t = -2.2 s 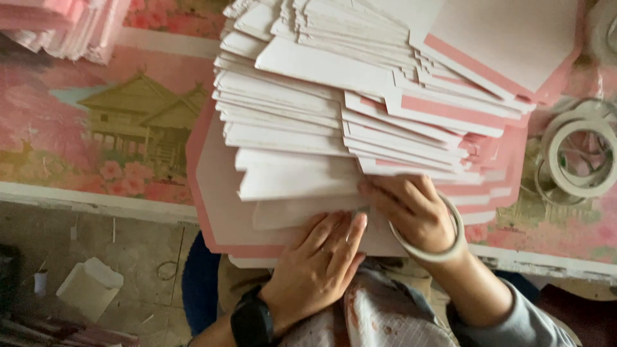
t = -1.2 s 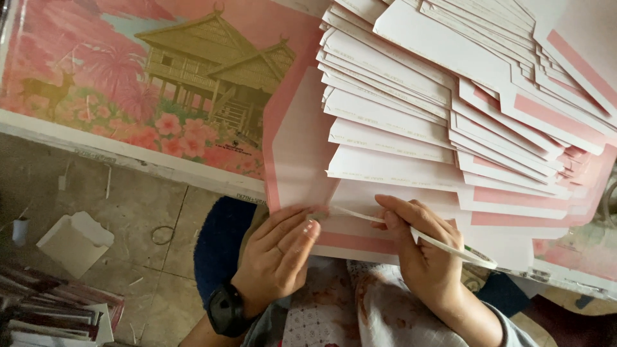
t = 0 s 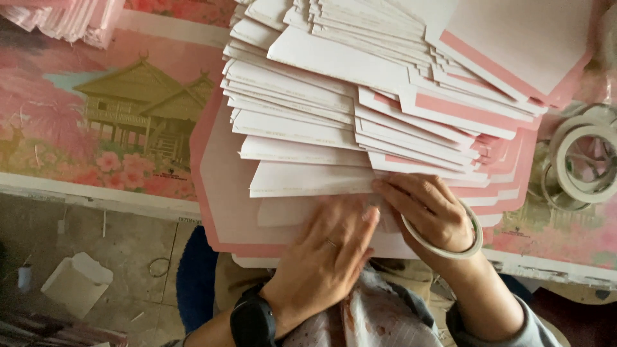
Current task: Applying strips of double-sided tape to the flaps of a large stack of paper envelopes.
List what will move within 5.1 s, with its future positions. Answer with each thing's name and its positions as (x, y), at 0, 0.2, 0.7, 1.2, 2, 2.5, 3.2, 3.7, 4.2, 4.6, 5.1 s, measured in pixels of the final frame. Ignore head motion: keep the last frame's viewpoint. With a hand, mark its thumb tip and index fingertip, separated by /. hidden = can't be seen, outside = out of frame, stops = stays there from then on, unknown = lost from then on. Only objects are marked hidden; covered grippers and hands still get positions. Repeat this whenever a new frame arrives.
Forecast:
thin white double-sided tape roll: (442, 227) (456, 259) (345, 259) (424, 256) (455, 246) (358, 260) (423, 255) (436, 236) (421, 288) (344, 247) (420, 249)
small metal cutter blade: (371, 203) (365, 190) (235, 229) (262, 215) (360, 193) (231, 218) (310, 208) (378, 213) (338, 204) (238, 236) (276, 208)
left hand: (374, 253)/(372, 214) (382, 237)/(365, 193) (236, 254)/(229, 239) (268, 251)/(262, 223) (379, 243)/(363, 197) (235, 246)/(226, 226) (308, 251)/(307, 218) (372, 255)/(375, 219) (324, 237)/(340, 209) (243, 253)/(237, 238) (285, 251)/(276, 216)
right hand: (393, 199)/(377, 183) (407, 211)/(405, 195) (292, 224)/(281, 212) (377, 208)/(377, 208) (400, 224)/(398, 193) (307, 226)/(295, 214) (380, 209)/(380, 209) (400, 203)/(380, 188) (368, 264)/(361, 253) (294, 222)/(286, 215) (375, 211)/(376, 220)

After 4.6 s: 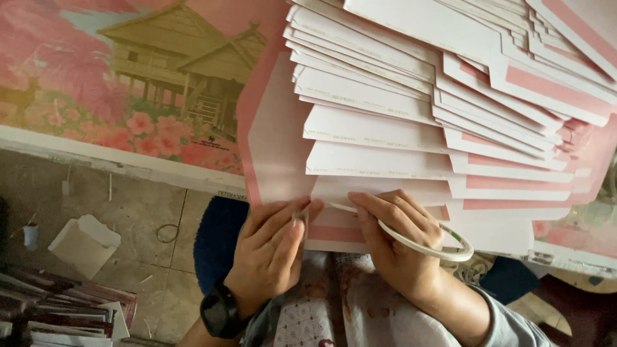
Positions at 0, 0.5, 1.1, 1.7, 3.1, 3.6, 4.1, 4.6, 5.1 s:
thin white double-sided tape roll: (426, 238) (505, 244) (519, 220) (482, 259) (530, 236) outside (525, 270) (406, 285) (394, 284)
small metal cutter blade: (301, 218) (340, 189) (445, 193) (332, 171) (437, 179) (446, 185) (430, 195) (434, 164) (442, 165)
left hand: (302, 235)/(305, 221) (348, 236)/(344, 198) (441, 239)/(457, 200) (318, 217)/(332, 187) (439, 227)/(440, 182) (438, 231)/(452, 191) (410, 224)/(434, 193) (420, 196)/(440, 171) (422, 197)/(445, 169)
right hand: (363, 206)/(355, 198) (451, 198)/(450, 208) (467, 186)/(449, 168) (412, 224)/(405, 209) (464, 210)/(475, 181) outside (464, 320)/(455, 306) (354, 312)/(328, 247) (342, 309)/(313, 257)

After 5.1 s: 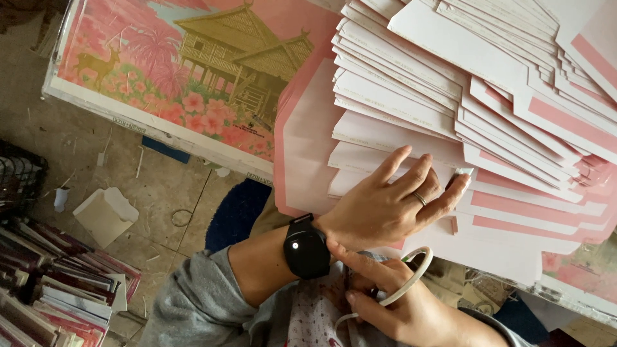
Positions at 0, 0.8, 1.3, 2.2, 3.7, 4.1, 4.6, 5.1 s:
thin white double-sided tape roll: (402, 278) (418, 293) (486, 290) (508, 306) (539, 281) (548, 273) (445, 240) (519, 263)
small metal cutter blade: (463, 173) (457, 177) (455, 188) (406, 186) (464, 220) (454, 188) (328, 182) (333, 185)
left hand: (439, 203)/(465, 177) (443, 214)/(459, 181) (441, 224)/(458, 191) (383, 210)/(404, 189) (434, 254)/(472, 236) (453, 238)/(452, 190) (308, 204)/(327, 186) (318, 206)/(332, 189)
right hand: (349, 294)/(329, 241) (355, 311)/(338, 278) (458, 275)/(450, 266) (447, 266)/(453, 247) (485, 224)/(478, 210) (483, 231)/(488, 217) (389, 204)/(383, 189) (477, 202)/(480, 199)

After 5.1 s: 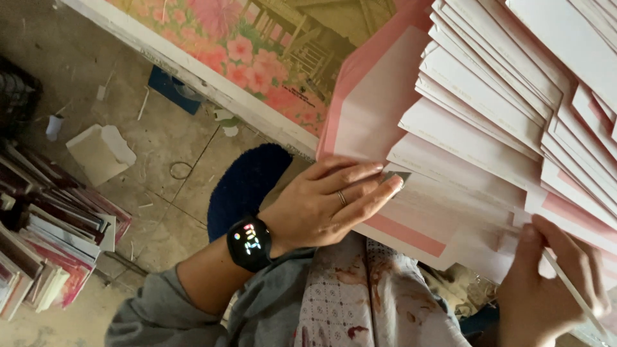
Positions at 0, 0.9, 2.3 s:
thin white double-sided tape roll: (574, 294) (585, 312) (574, 290)
small metal cutter blade: (399, 177) (529, 254) (395, 165)
left hand: (375, 197)/(400, 182) (485, 272)/(537, 263) (384, 205)/(401, 175)
right hand: (538, 220)/(541, 218) (524, 241)/(531, 225) (529, 227)/(531, 221)

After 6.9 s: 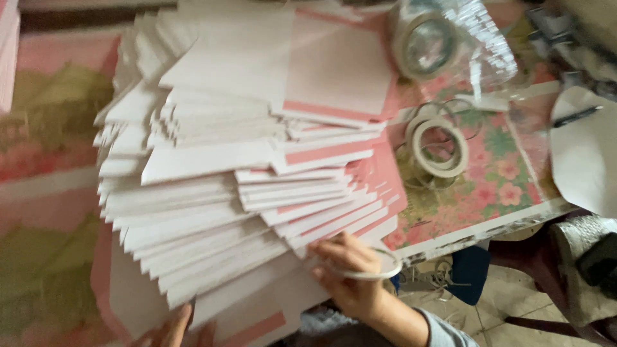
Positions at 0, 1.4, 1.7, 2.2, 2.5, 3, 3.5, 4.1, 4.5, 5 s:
thin white double-sided tape roll: (364, 263) (340, 287) (355, 283) (347, 268) (352, 331) (318, 293) (268, 326) (342, 290) (352, 273) (345, 325)
small metal cutter blade: (191, 304) (246, 288) (310, 306) (247, 260) (293, 256) (163, 313) (170, 323) (273, 274) (286, 286) (293, 254)
left hand: (207, 324)/(186, 306) (252, 335)/(245, 299) (304, 341)/(309, 311) (286, 307)/(249, 268) (307, 293)/(289, 257) outside/(159, 328) outside/(168, 332) (283, 323)/(270, 286) (299, 330)/(286, 293) (302, 295)/(290, 258)
right hand: (315, 270)/(314, 247) (302, 272)/(293, 270) (297, 282)/(288, 262) (297, 282)/(288, 258) (300, 344)/(277, 328) (268, 285)/(258, 272) (218, 309)/(205, 300) (296, 264)/(294, 264) (301, 263)/(284, 256) (292, 311)/(291, 305)

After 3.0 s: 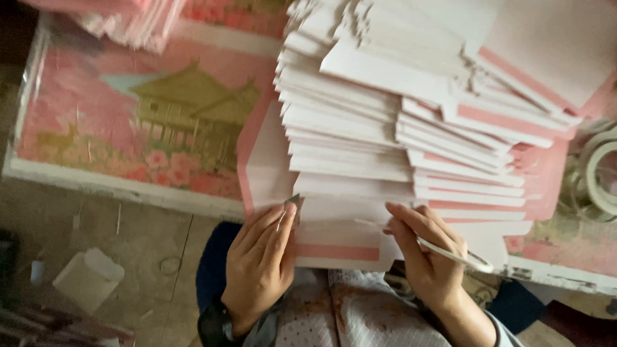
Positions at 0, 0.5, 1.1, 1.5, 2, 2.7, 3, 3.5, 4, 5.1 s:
thin white double-sided tape roll: (454, 254) (398, 257) (468, 263) (491, 253) (475, 295) (467, 263) (480, 260) (510, 260) (500, 309) (471, 263)
small metal cutter blade: (293, 200) (297, 210) (392, 216) (400, 233) (423, 207) (300, 217) (353, 215) (402, 235) (422, 215) (297, 215)
left hand: (290, 234)/(292, 210) (292, 242)/(297, 217) (374, 263)/(396, 224) (395, 276)/(399, 238) (409, 248)/(425, 209) (292, 248)/(299, 224) (350, 258)/(349, 224) (390, 269)/(399, 241) (394, 249)/(424, 221) (298, 250)/(295, 224)
right hand: (397, 223)/(392, 206) (345, 220)/(341, 206) (431, 217)/(426, 217) (440, 219)/(429, 204) (415, 256)/(417, 250) (420, 218)/(419, 206) (432, 223)/(428, 222) (464, 225)/(445, 208) (445, 282)/(423, 259) (425, 218)/(424, 211)

